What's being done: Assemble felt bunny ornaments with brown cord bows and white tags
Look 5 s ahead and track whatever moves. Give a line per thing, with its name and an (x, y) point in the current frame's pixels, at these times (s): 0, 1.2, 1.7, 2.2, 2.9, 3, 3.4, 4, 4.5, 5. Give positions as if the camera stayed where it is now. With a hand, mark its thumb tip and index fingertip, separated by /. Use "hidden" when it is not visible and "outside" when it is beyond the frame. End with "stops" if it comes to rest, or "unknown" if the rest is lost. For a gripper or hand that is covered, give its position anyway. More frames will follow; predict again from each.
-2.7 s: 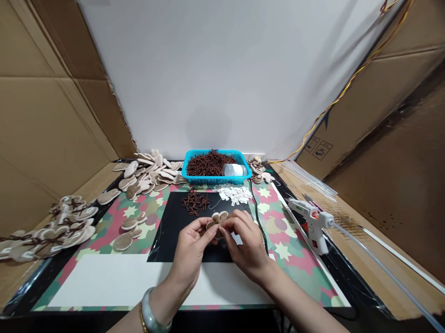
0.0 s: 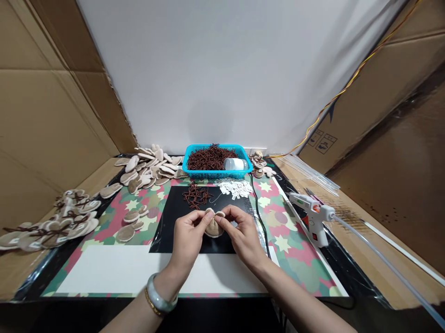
tan felt bunny: (214, 225) (209, 221) (203, 217) (199, 224) (145, 214) (140, 216) (144, 213) (130, 216) stops
tan felt bunny: hidden hidden hidden hidden hidden hidden hidden (131, 181) (206, 222) (209, 236)
left hand: (214, 211)/(216, 218) (212, 218)/(214, 219) (201, 213)/(206, 212) (199, 214)/(202, 217) (145, 210)/(141, 200) (137, 213)/(133, 204) (137, 226)/(149, 214) (138, 188)/(138, 181) (198, 220)/(207, 217) (203, 245)/(214, 238)
right hand: (216, 214)/(220, 223) (215, 204)/(210, 211) (203, 224)/(207, 209) (198, 213)/(201, 217) (207, 214)/(208, 218) (207, 215)/(208, 219) (206, 217)/(209, 224) (208, 215)/(211, 224) (219, 210)/(219, 216) (216, 237)/(210, 241)

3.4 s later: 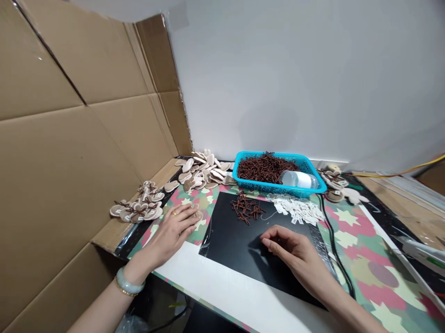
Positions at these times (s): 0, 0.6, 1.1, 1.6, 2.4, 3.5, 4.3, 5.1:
tan felt bunny: (196, 212) (185, 212) stops
tan felt bunny: hidden (188, 180) (261, 243) (265, 261) (254, 257) (260, 260) (256, 259) (255, 259)
left hand: (191, 224)/(202, 215) (193, 188)/(193, 181) (251, 237)/(263, 237) (257, 269)/(270, 265) (253, 265)/(259, 266) (258, 266)/(259, 268) (257, 265)/(254, 267) (253, 255)/(256, 262)
right hand: (263, 238)/(264, 246) (265, 236)/(267, 247) (282, 235)/(281, 241) (275, 267)/(267, 269) (265, 266)/(259, 267) (263, 267)/(259, 267) (264, 264)/(262, 269) (272, 260)/(278, 265)

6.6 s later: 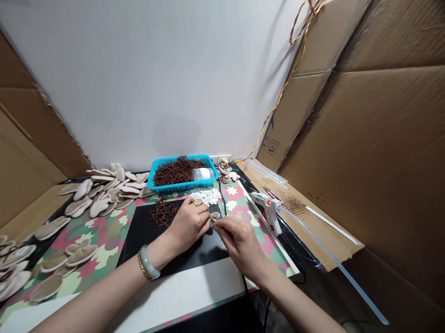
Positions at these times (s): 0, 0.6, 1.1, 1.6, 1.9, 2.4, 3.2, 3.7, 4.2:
tan felt bunny: (214, 218) (207, 225) (201, 226) (184, 234) (188, 215) (210, 217) (214, 226) (206, 223) (204, 227)
thin white thread: (212, 222) (202, 206) (202, 213) (194, 212) (197, 209) (206, 225) (212, 211) (203, 217) (201, 215)
left hand: (211, 217)/(209, 223) (200, 226)/(207, 225) (196, 227)/(200, 231) (179, 236)/(183, 240) (184, 216)/(187, 220) (208, 215)/(205, 222) (210, 225)/(210, 231) (201, 224)/(205, 225) (198, 228)/(204, 230)
right hand: (217, 225)/(212, 232) (208, 198)/(210, 197) (204, 211)/(198, 224) (193, 191)/(197, 189) (193, 206)/(194, 212) (210, 233)/(210, 247) (216, 208)/(215, 218) (209, 237)/(206, 249) (205, 238)/(201, 248)

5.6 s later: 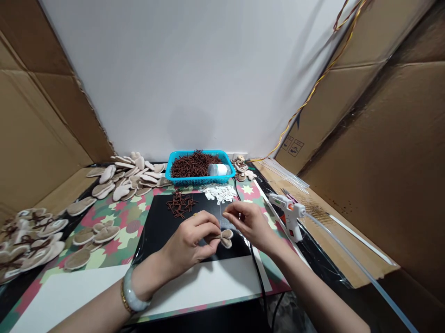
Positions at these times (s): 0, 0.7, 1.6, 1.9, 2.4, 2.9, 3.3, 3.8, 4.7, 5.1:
tan felt bunny: (224, 238) (209, 219) (199, 222) (207, 218) (219, 227) (210, 232) (205, 231) (198, 238) (197, 234) (191, 232)
left hand: (216, 237)/(223, 240) (212, 223)/(206, 220) (205, 223)/(203, 219) (211, 217)/(208, 208) (220, 227)/(214, 214) (208, 221)/(206, 222) (201, 218)/(198, 220) (194, 223)/(191, 226) (193, 219)/(196, 220) (192, 213)/(191, 217)
right hand: (225, 215)/(223, 219) (215, 222)/(210, 232) (210, 218)/(207, 226) (213, 217)/(212, 224) (214, 215)/(212, 218) (211, 221)/(211, 226) (205, 223)/(206, 223) (196, 238)/(201, 231) (191, 234)/(198, 227) (190, 230)/(205, 227)

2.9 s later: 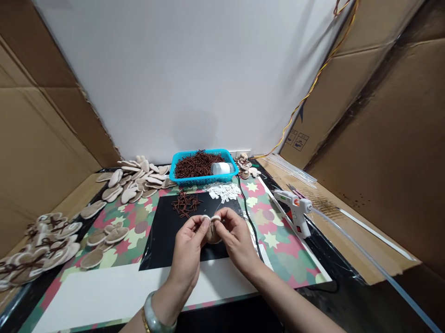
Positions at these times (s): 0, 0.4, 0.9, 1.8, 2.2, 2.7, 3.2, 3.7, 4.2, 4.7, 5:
tan felt bunny: (213, 230) (208, 230) (202, 237) (201, 233) (195, 231) (196, 230) (193, 228) (190, 231) (186, 225) (188, 232) (186, 232)
left hand: (211, 219)/(210, 220) (204, 217)/(202, 219) (197, 222)/(195, 225) (196, 218)/(199, 219) (195, 212)/(195, 217) (194, 219)/(196, 221) (189, 225)/(193, 224) (193, 232)/(187, 235) (181, 228)/(181, 230) (188, 219)/(188, 224) (186, 216)/(184, 225)
right hand: (214, 220)/(215, 224) (208, 221)/(210, 221) (200, 236)/(205, 230) (195, 233)/(201, 226) (193, 229)/(208, 226) (194, 225)/(200, 219) (193, 218)/(195, 219) (185, 219)/(191, 225) (182, 228)/(189, 220) (187, 232)/(196, 225) (188, 233)/(196, 220)

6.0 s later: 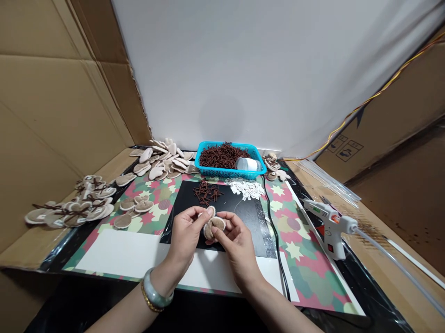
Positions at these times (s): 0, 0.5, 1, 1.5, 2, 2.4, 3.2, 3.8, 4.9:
tan felt bunny: (143, 205) (143, 205) (143, 205) (143, 205) (143, 205) (143, 205) (143, 205) (175, 219) (170, 205)
tan felt bunny: (213, 225) (211, 220) (203, 222) (122, 216) (133, 221) (126, 206) (125, 210) (122, 210) (126, 211)
tan felt bunny: (127, 205) (127, 205) (127, 205) (138, 204) (149, 203) (155, 197) (147, 205) (151, 205) (151, 205)
left hand: (214, 208)/(211, 217) (212, 208)/(211, 214) (200, 210)/(202, 213) (126, 212)/(131, 213) (134, 219)/(135, 221) (133, 206)/(134, 199) (137, 215)/(136, 197) (140, 211)/(136, 202) (104, 194)/(133, 193)
right hand: (213, 225)/(219, 216) (219, 226)/(224, 214) (205, 223)/(212, 218) (165, 202)/(169, 208) (150, 210)/(153, 209) (150, 206)/(165, 201) (137, 200)/(155, 201) (173, 207)/(178, 206) (166, 206)/(171, 209)

